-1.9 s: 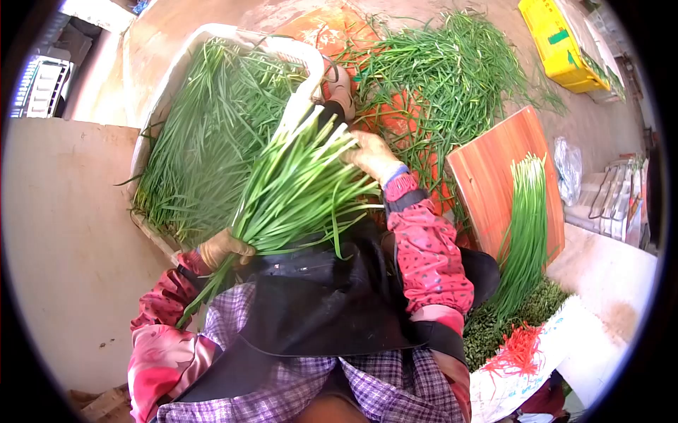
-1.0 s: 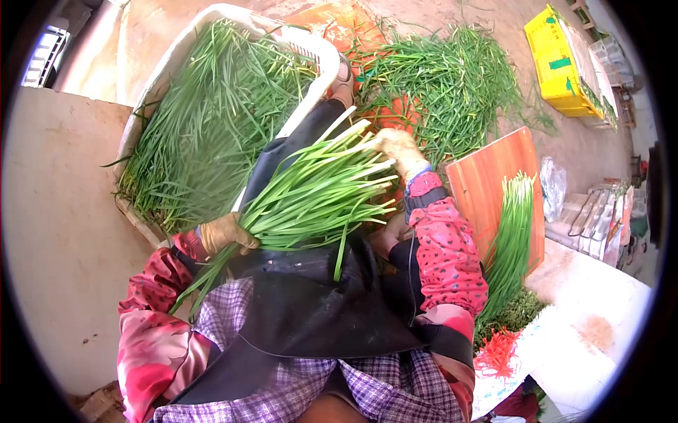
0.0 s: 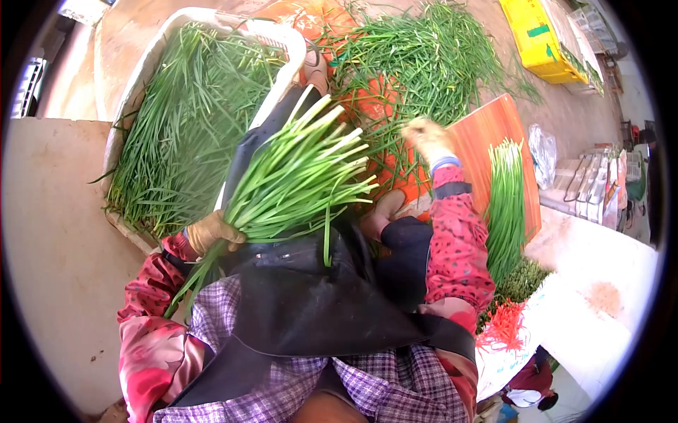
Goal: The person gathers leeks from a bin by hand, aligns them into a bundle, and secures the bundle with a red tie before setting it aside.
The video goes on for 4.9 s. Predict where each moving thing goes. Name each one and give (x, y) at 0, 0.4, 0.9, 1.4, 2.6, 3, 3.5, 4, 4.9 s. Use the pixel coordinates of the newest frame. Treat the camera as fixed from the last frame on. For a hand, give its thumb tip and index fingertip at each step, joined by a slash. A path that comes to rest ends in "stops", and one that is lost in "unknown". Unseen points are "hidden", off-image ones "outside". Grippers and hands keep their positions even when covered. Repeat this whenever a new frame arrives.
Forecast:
bunch of green leeks: (288, 185) (291, 192) (293, 189) (313, 195) (322, 214) (343, 212) (349, 221) (336, 223) (321, 214)
left hand: (245, 240)/(247, 231) (246, 242)/(249, 234) (252, 243)/(247, 251) (268, 241)/(259, 247) (279, 212)/(274, 172) (326, 191)/(320, 150) (342, 235)/(345, 223) (325, 236)/(331, 222) (309, 234)/(318, 215)
right hand: (400, 133)/(408, 131) (360, 164)/(365, 168) (367, 174)/(364, 172) (384, 173)/(380, 181) (356, 154)/(331, 147) (361, 161)/(338, 146) (424, 154)/(411, 147) (421, 159)/(427, 153) (364, 180)/(357, 184)

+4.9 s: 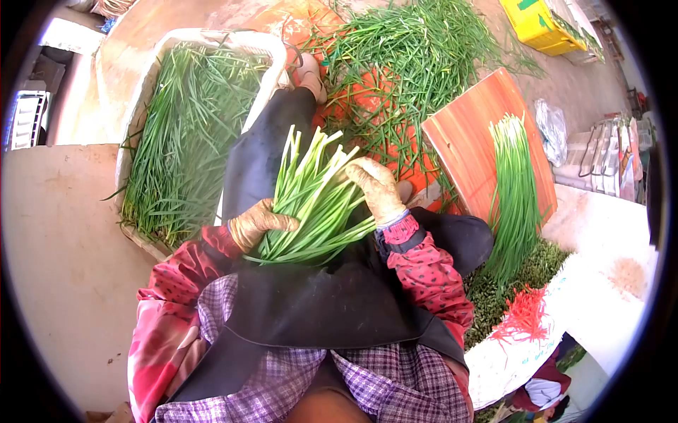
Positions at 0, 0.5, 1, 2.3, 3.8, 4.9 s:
bunch of green leeks: (309, 206) (319, 209) (298, 203) (307, 211) (392, 110) (311, 176)
left hand: (298, 226)/(308, 208) (303, 230)/(314, 211) (283, 215)/(292, 202) (321, 171)/(328, 179) (370, 184)/(388, 196) (234, 205)/(256, 179)
right hand: (349, 168)/(343, 173) (352, 143)/(348, 141) (395, 189)/(397, 174) (344, 139)/(331, 131) (343, 233)/(341, 224) (378, 155)/(389, 115)

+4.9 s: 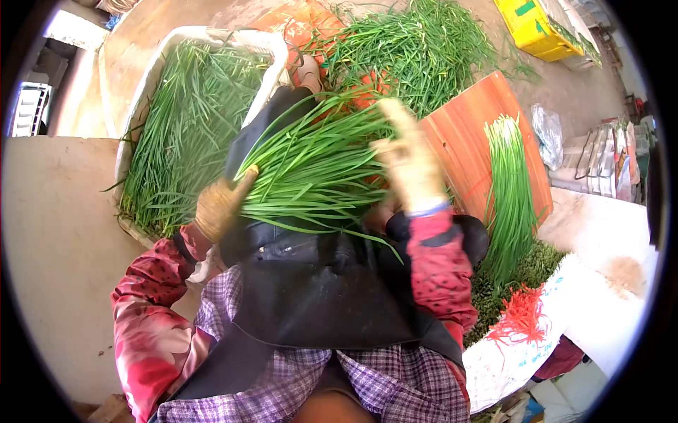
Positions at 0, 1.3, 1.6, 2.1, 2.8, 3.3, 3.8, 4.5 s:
bunch of green leeks: (309, 169) (488, 148) (453, 237) (510, 197) (489, 188) (486, 191) (489, 194) (503, 199)
left hand: (233, 197)/(256, 170) (552, 92)/(618, 128) (499, 189)/(527, 188) (536, 142)/(548, 141) (505, 160)/(528, 158) (502, 155)/(522, 146) (503, 150)/(505, 135) (495, 154)/(515, 141)
right hand: (375, 144)/(385, 108) (584, 132)/(548, 45) (519, 239)/(490, 221) (545, 184)/(559, 169) (503, 173)/(520, 152) (500, 170)/(513, 147) (495, 173)/(508, 147) (476, 201)/(471, 184)

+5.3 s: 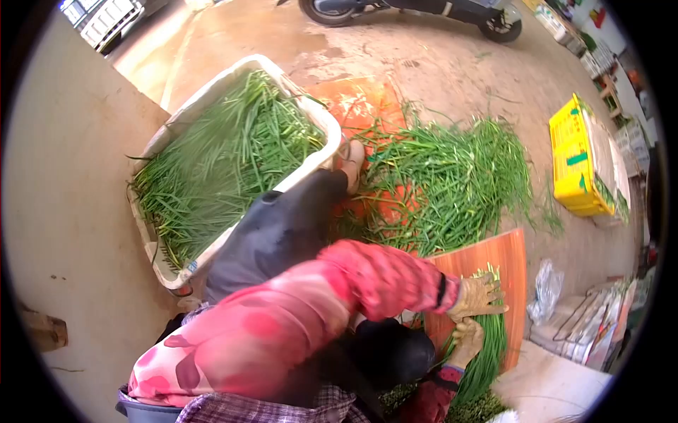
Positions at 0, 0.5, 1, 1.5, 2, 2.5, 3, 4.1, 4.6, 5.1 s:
bunch of green leeks: hidden hidden (231, 103) (241, 145) (229, 164) (210, 186) (162, 159) (367, 189) (378, 242) (406, 234)
left hand: (473, 316)/(503, 305) (239, 117)/(219, 88) (231, 113)/(224, 101) (234, 154)/(223, 127) (238, 158)/(237, 140) (223, 176)/(224, 154) (156, 190)/(217, 170) (330, 269)/(347, 241) (364, 264)/(369, 253) (367, 259)/(365, 251)
right hand: (475, 323)/(466, 320) (446, 303)/(441, 306) (272, 139)/(287, 124) (265, 118)/(275, 107) (234, 134)/(248, 116) (218, 162)/(224, 145) (162, 214)/(178, 185) (359, 233)/(375, 210) (358, 261)/(376, 250) (387, 238)/(387, 232)

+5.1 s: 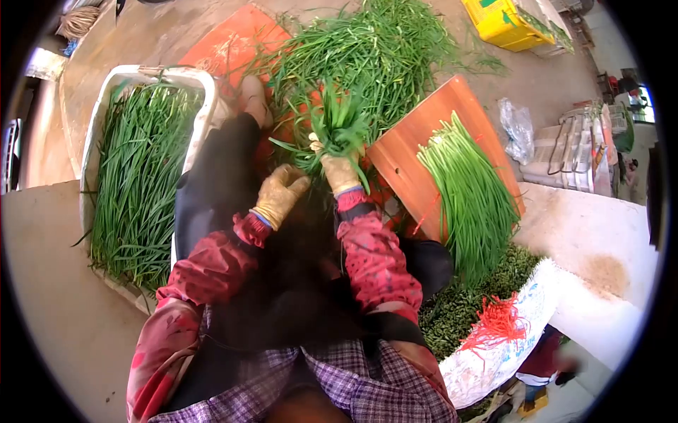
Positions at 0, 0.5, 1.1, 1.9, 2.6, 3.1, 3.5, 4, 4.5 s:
bunch of green leeks: (334, 132) (291, 200) (249, 191) (227, 212) (228, 217) (219, 205) (221, 200) (224, 209) (228, 211)
left hand: (306, 180)/(302, 173) (291, 179)/(317, 194) (218, 267)/(229, 249) (193, 287)/(200, 286) (203, 299)/(207, 279) (189, 269)/(192, 269) (190, 268)/(192, 263) (190, 267)/(193, 254) (201, 268)/(203, 257)
right hand: (316, 147)/(314, 142) (279, 207)/(269, 191) (333, 150)/(308, 141) (348, 165)/(336, 168) (305, 174)/(301, 171) (348, 182)/(342, 182) (297, 205)/(294, 204) (269, 169)/(268, 164) (259, 172)/(263, 161)

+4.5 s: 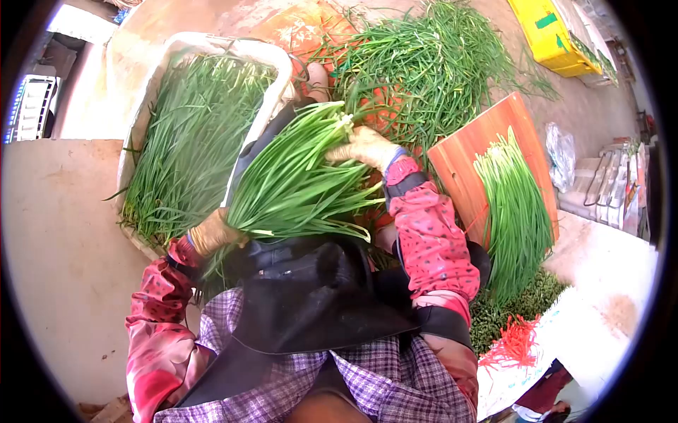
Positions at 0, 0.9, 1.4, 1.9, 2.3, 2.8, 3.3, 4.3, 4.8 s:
bunch of green leeks: (291, 185) (317, 157) (301, 175) (289, 198) (289, 203) (289, 202) (290, 193) stops
left hand: (251, 239)/(255, 228) (230, 198)/(258, 156) (239, 215)/(252, 183) (231, 242)/(251, 216) (226, 245)/(258, 221) (227, 243)/(257, 220) (229, 239)/(256, 217) (227, 246)/(255, 215) (231, 238)/(254, 212)
right hand: (330, 153)/(332, 143) (392, 142)/(372, 136) (378, 180)/(388, 173) (395, 171)/(401, 176) (384, 149)/(374, 152) (353, 163)/(350, 168) (317, 128)/(311, 130) (305, 139)/(306, 135) (320, 149)/(325, 142)

